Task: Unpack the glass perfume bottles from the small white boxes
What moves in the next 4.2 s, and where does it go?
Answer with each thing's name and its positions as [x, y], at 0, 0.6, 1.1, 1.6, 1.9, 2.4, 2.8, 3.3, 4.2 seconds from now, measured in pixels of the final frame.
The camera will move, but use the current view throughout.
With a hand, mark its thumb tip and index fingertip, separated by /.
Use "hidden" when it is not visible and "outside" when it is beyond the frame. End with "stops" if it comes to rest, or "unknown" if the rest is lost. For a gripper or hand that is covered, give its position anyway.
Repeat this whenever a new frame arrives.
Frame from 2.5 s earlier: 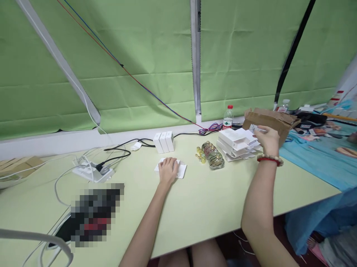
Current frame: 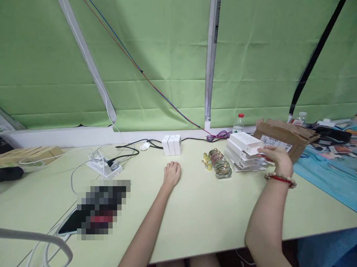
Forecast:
small closed white box: [177, 145] [177, 145] [177, 145] [177, 145] [177, 145] [177, 145] [177, 145] [178, 142] [175, 157]
left hand: [179, 165]/[180, 168] [179, 166]/[181, 168] [179, 166]/[181, 168] [178, 168]/[179, 166] [178, 169]/[180, 166] [179, 168]/[180, 165] [179, 152]/[179, 142] [181, 149]/[180, 145] [180, 165]/[178, 156]
right hand: [257, 150]/[261, 148] [254, 151]/[259, 148] [261, 148]/[263, 147] [265, 134]/[263, 131] [242, 138]/[241, 135] [228, 151]/[227, 146] [233, 150]/[232, 146] [227, 151]/[226, 146] [185, 169]/[190, 155]

